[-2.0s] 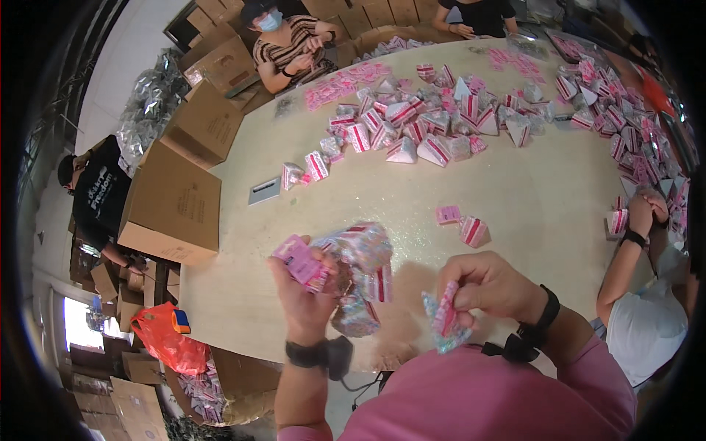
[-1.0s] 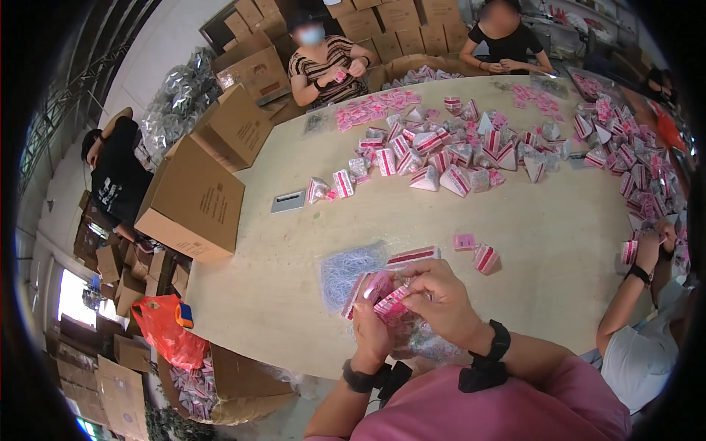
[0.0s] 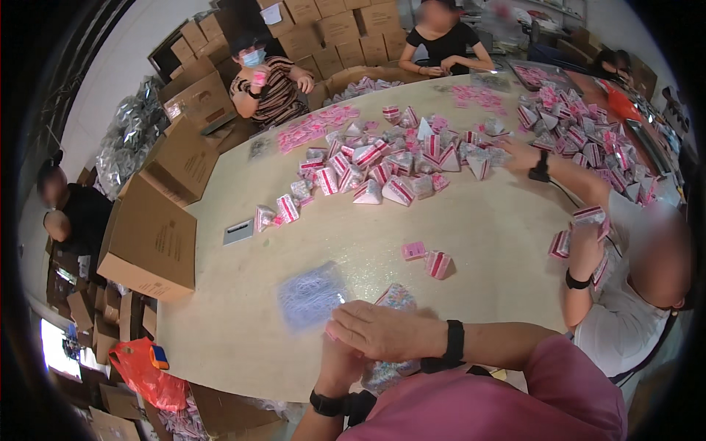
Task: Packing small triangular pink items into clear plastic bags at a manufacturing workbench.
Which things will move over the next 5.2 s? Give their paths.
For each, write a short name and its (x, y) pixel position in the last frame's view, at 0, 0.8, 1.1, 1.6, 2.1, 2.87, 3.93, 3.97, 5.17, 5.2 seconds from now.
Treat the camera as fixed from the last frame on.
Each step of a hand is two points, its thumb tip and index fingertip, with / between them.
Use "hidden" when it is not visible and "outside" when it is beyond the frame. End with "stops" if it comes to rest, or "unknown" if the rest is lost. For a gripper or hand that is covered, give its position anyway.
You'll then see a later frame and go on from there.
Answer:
bunch of triangular packets with pink tags: (388, 336) (389, 335) (392, 335) (379, 343) (380, 355) (286, 395) (279, 385) (279, 384) (290, 377) (290, 378)
left hand: (362, 336)/(359, 323) (376, 345)/(372, 331) (380, 350)/(374, 327) (382, 330)/(382, 324) (381, 349)/(383, 340) (294, 386)/(299, 381) (275, 379)/(281, 377) (274, 378)/(280, 377) (280, 370)/(288, 368) (281, 370)/(290, 367)
right hand: (359, 346)/(333, 324) (363, 344)/(341, 328) (362, 352)/(340, 333) (383, 330)/(361, 310) (373, 361)/(356, 327) (275, 380)/(269, 367) (288, 358)/(289, 357) (297, 349)/(299, 347) (305, 310)/(310, 308) (302, 313)/(307, 309)

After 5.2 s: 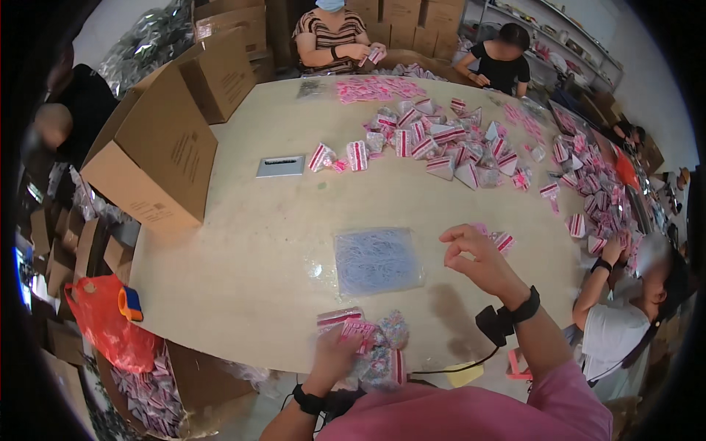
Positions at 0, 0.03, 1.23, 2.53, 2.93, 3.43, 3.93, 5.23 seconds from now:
bunch of triangular packets with pink tags: (370, 344) (374, 345) (467, 366) (456, 365) (459, 366) (462, 346) (466, 352) (468, 358)
thin white string: hidden hidden (512, 349) (482, 335) (486, 337) (490, 340) (479, 347) (492, 349)
left hand: (359, 336)/(365, 333) (365, 334)/(372, 331) (476, 342)/(468, 313) (469, 341)/(463, 313) (466, 345)/(462, 331) (469, 360)/(482, 345) (470, 373)/(487, 358) (465, 373)/(488, 362)
right hand: (448, 257)/(449, 256) (451, 259)/(453, 256) (513, 350)/(513, 350) (488, 338)/(487, 338) (475, 345)/(478, 342) (497, 341)/(492, 339) (488, 349)/(480, 348) (496, 347)/(491, 347)

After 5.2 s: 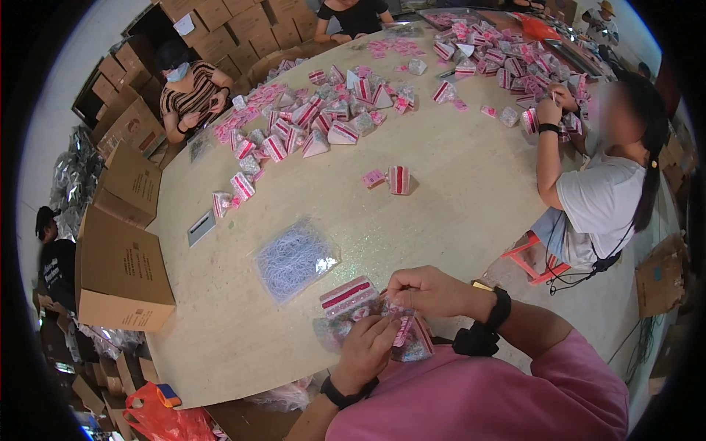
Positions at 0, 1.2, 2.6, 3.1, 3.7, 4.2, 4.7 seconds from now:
bunch of triangular packets with pink tags: (377, 322) (381, 313) (388, 311) (387, 309) (389, 304) (385, 302) (384, 300)
thin white string: (393, 305) (391, 306) (395, 296) (398, 287) (400, 277) (402, 267) (406, 262)
left hand: (389, 337)/(398, 320) (393, 332)/(399, 313) (397, 330)/(407, 311) (397, 326)/(407, 307) (393, 316)/(389, 291) (383, 307)/(379, 294) (379, 301)/(376, 291)
right hand: (395, 302)/(393, 303) (400, 309)/(395, 308) (406, 299)/(405, 301) (400, 307)/(401, 304) (402, 263)/(406, 269) (415, 242)/(420, 252) (422, 240)/(426, 246)

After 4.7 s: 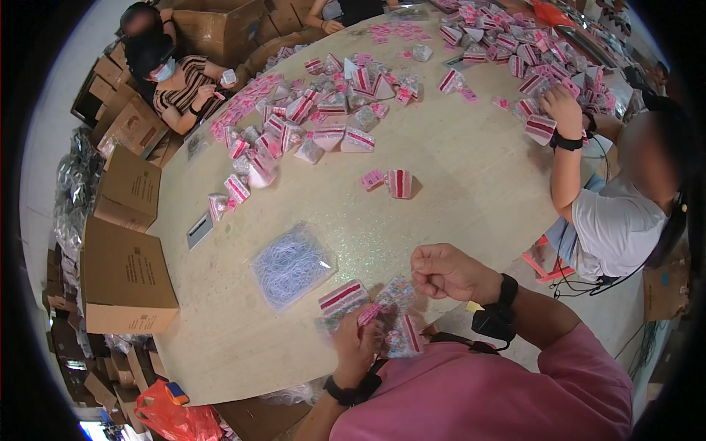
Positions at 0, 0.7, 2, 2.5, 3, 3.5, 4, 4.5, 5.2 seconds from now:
bunch of triangular packets with pink tags: (377, 319) (375, 317) (399, 286) (406, 280) (409, 282) (405, 279) (409, 279) (400, 286) (394, 282)
thin white string: (399, 288) (401, 282) (378, 252) (390, 249) (383, 255) (394, 259) (396, 262) (383, 261) (381, 260)
left hand: (372, 321)/(370, 309) (370, 316)/(369, 306) (375, 250)/(380, 257) (373, 257)/(376, 265) (386, 260)/(390, 267) (380, 263)/(382, 270) (379, 267)/(383, 273) (381, 264)/(385, 269) (354, 262)/(379, 275)
right hand: (417, 264)/(422, 270) (423, 259)/(427, 266) (379, 244)/(383, 249) (408, 239)/(402, 232) (391, 254)/(390, 251) (412, 254)/(406, 250) (423, 261)/(412, 238) (391, 262)/(390, 257) (387, 256)/(392, 256)

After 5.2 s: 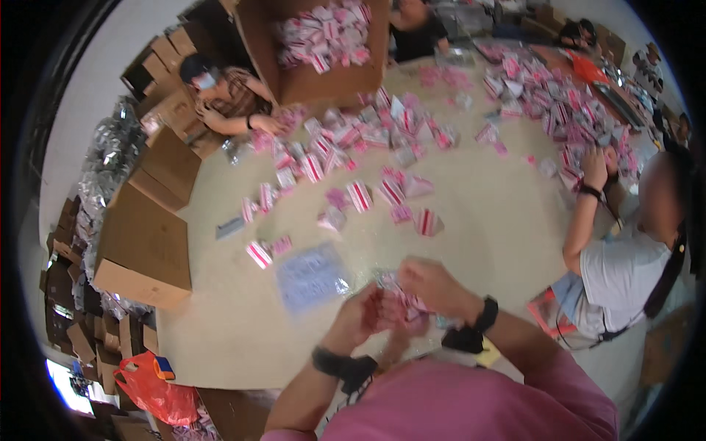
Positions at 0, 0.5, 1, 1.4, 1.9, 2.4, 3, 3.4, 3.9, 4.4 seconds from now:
bunch of triangular packets with pink tags: (403, 303) (405, 301) (403, 298) (404, 299) (405, 301) (408, 301) (405, 301) (396, 299) (387, 304) (385, 301)
thin white string: (395, 283) (394, 284) (399, 282) (411, 279) (414, 280) hidden hidden hidden hidden (382, 268)
left hand: (371, 280)/(391, 296) (369, 299)/(372, 306) (387, 315)/(374, 299) (401, 327)/(379, 292) (394, 319)/(383, 290) (395, 313)/(392, 285) (393, 311)/(391, 287) (376, 292)/(381, 286) (382, 294)/(382, 280) (379, 293)/(377, 280)
right hand: (401, 279)/(406, 280) (414, 267)/(418, 273) (415, 266)/(418, 273) (416, 269)/(420, 273) (418, 271)/(422, 275) (425, 274)/(419, 262) (411, 293)/(399, 288) (391, 284)/(388, 278) (376, 288)/(374, 276) (397, 273)/(392, 264)

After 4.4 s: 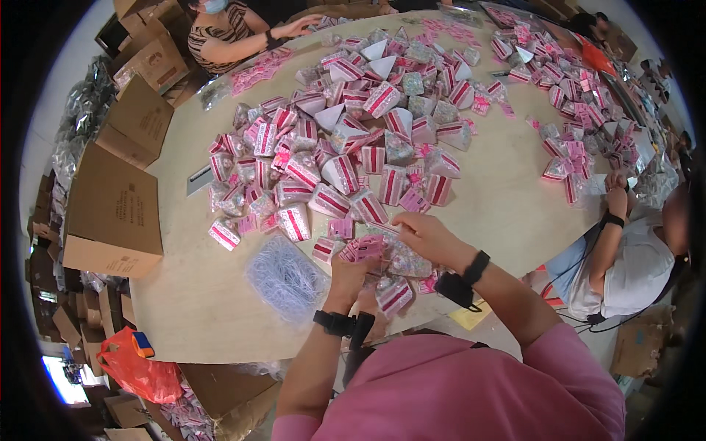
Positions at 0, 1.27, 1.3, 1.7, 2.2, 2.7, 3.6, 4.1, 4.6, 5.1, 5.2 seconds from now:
bunch of triangular packets with pink tags: (386, 267) (394, 290) (394, 291) (385, 289) (379, 297) (396, 319) (378, 307) (383, 307) (391, 307) (407, 313) (402, 316)
thin white string: (384, 227) hidden hidden hidden hidden hidden (368, 267) hidden hidden hidden hidden
left hand: (379, 257)/(376, 241) (388, 269)/(385, 248) (388, 269)/(385, 248) (375, 271)/(379, 262) (369, 286)/(369, 273) (391, 295)/(384, 278) (368, 298)/(369, 289) (373, 299)/(376, 292) (374, 294)/(376, 285) (400, 289)/(400, 275) (397, 294)/(397, 280)
right hand: (402, 235)/(396, 224) (403, 257)/(398, 254) (400, 258)/(396, 255) (388, 265)/(388, 261) (410, 265)/(402, 253) (358, 292)/(350, 279) (387, 259)/(386, 262) (443, 176)/(443, 184) (422, 262)/(415, 233) (400, 313)/(392, 270) (396, 317)/(384, 274)

